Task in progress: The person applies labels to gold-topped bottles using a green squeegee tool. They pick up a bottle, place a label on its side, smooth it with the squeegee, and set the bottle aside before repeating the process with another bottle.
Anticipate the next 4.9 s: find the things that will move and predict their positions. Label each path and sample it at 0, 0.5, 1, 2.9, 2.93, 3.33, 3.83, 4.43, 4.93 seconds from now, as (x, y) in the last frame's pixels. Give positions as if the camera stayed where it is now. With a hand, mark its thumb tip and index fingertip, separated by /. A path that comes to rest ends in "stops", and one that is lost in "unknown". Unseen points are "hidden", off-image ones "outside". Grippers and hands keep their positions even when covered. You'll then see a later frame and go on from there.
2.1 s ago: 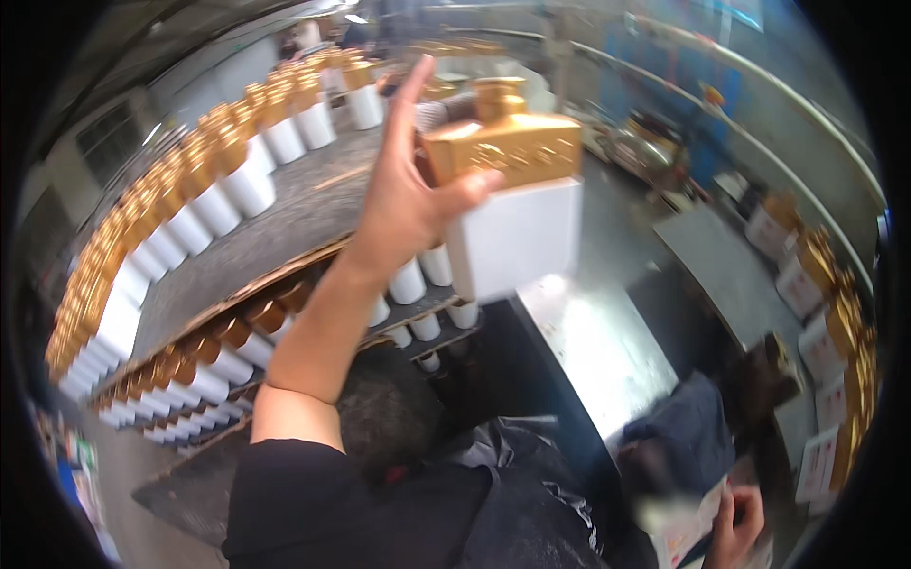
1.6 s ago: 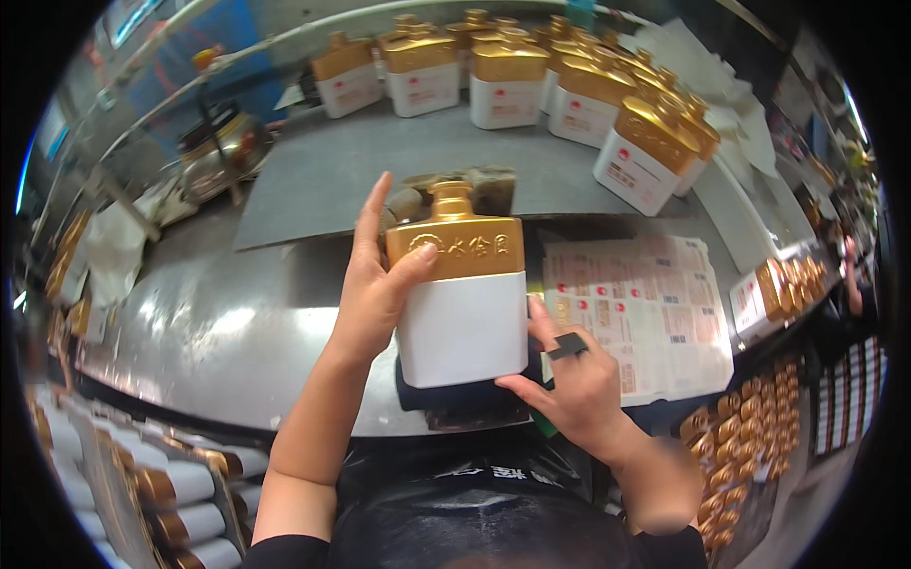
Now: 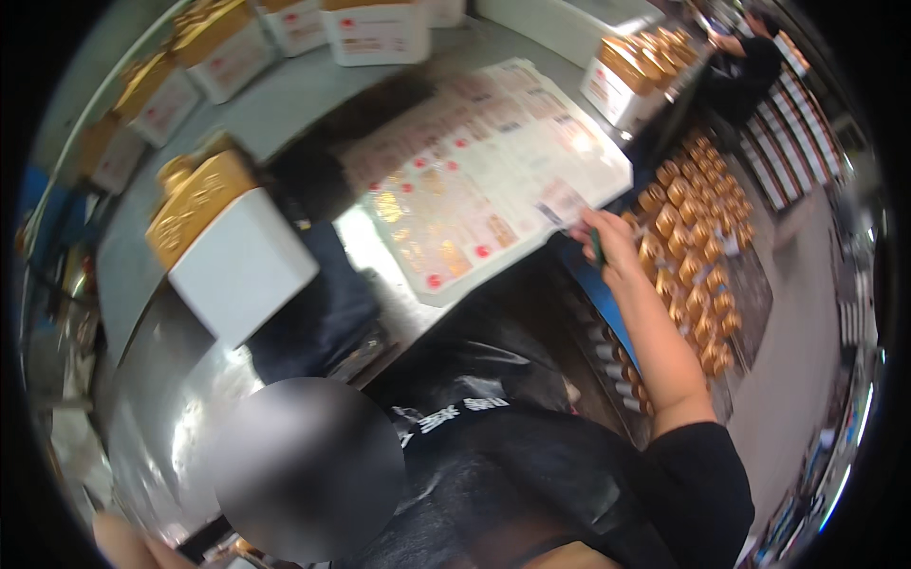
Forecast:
green squeegee with black handle: (596, 246) (581, 262) (318, 269) (327, 255) (328, 255) (359, 278) (361, 286) (352, 275) (402, 132)
back label with barcode: (561, 208) (502, 205) (177, 284) (191, 278) (192, 278) (211, 274) (224, 275) (230, 275) (240, 272)
right hand: (584, 208)/(582, 220) (557, 197)/(564, 197) (259, 236)/(274, 237) (257, 232)/(276, 176) (257, 230)/(276, 175) (297, 268)/(295, 188) (305, 277)/(294, 190) (281, 255)/(299, 188) (366, 70)/(351, 110)

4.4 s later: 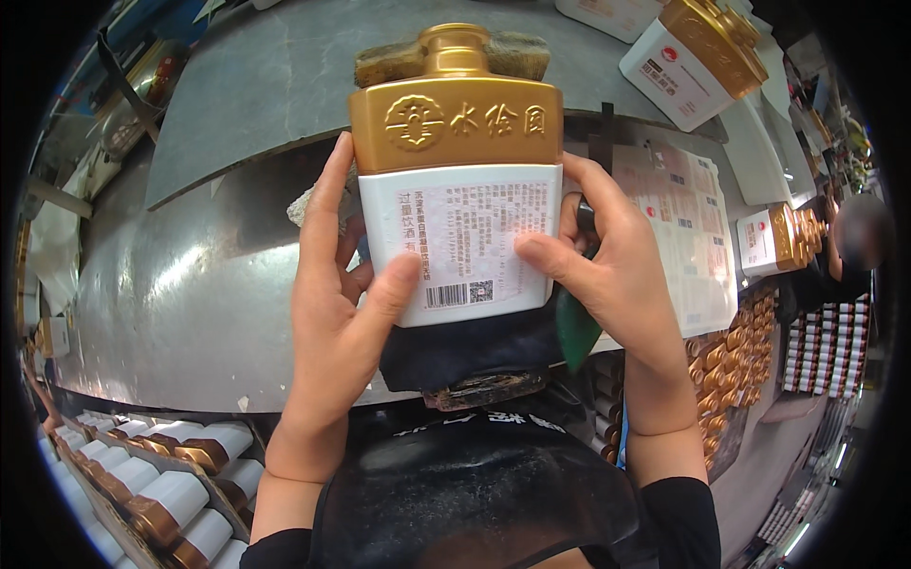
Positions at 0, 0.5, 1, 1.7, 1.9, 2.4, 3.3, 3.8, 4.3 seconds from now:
green squeegee with black handle: (576, 313) (668, 198) (502, 112) (600, 104) (582, 342) (497, 183) (654, 320) (668, 318) (666, 388)
front label with red logo: (633, 306) (633, 306) (633, 306) (633, 306) (633, 306) (633, 306) (633, 306) (633, 306) (656, 321)
left hand: (430, 262)/(345, 146) (459, 305)/(360, 155) (444, 291)/(368, 165) (341, 274)/(361, 194) (328, 272)/(352, 196) (307, 269)/(346, 207) (453, 303)/(493, 230) (356, 310)/(360, 260) (280, 270)/(270, 217)
right hand: (517, 244)/(544, 167) (687, 125)/(628, 130) (484, 173)/(445, 136) (588, 176)/(575, 142) (583, 305)/(566, 301) (450, 264)/(407, 244) (663, 308)/(639, 302) (656, 285)/(650, 259) (671, 356)/(671, 322)

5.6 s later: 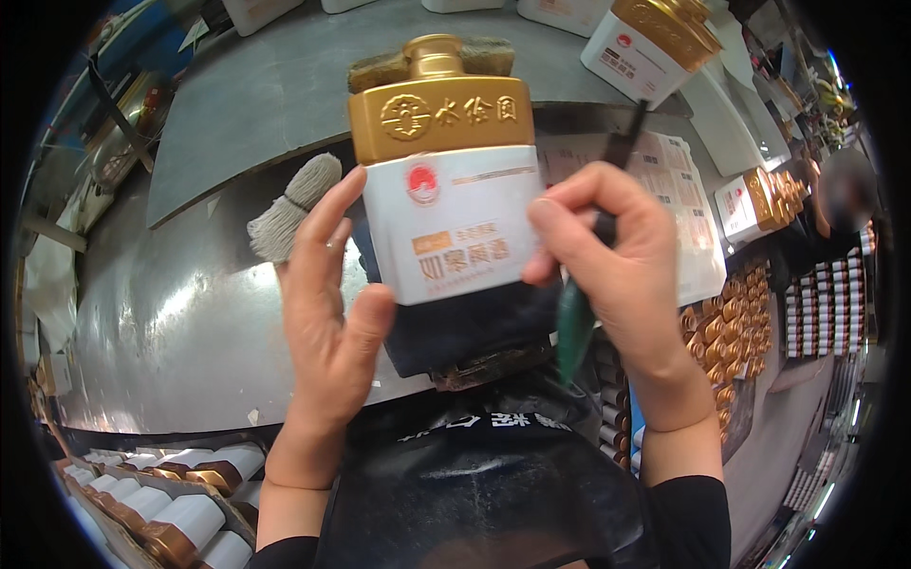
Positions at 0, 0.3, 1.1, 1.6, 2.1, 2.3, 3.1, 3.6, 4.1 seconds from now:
green squeegee with black handle: (584, 292) (575, 272) (546, 266) (565, 281) (562, 293) (576, 294) (576, 338) (526, 371) (520, 381)
front label with red logo: (467, 220) (445, 219) (451, 233) (446, 221) (456, 225) (461, 223) stops
left hand: (394, 279)/(349, 186) (426, 249)/(331, 147) (421, 184)/(336, 108) (449, 295)/(338, 167) (444, 247)/(358, 156) (435, 241)/(352, 151) (353, 232)/(315, 161) (351, 251)/(339, 184) (403, 223)/(462, 197)
right hand: (540, 211)/(547, 222) (529, 210)/(549, 189) (484, 202)/(511, 140) (507, 222)/(514, 159) (500, 234)/(519, 165) (506, 230)/(521, 162) (555, 337)/(515, 314) (509, 354)/(480, 348) (492, 365)/(472, 346)

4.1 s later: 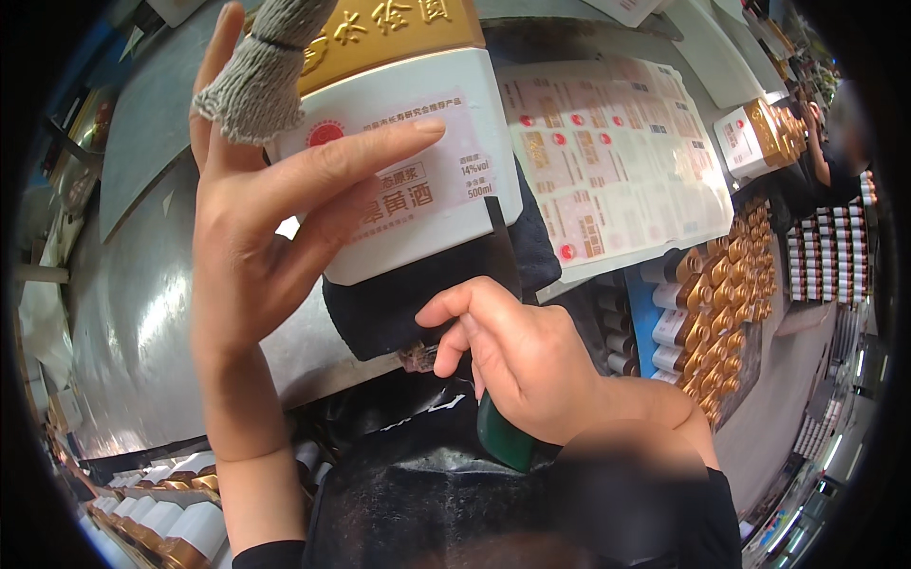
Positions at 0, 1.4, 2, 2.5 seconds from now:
green squeegee with black handle: (505, 356) (515, 367) (525, 373) (622, 218)
right hand: (470, 337)/(442, 317) (471, 341)/(443, 327) (479, 333)/(441, 320) (537, 164)/(540, 161)

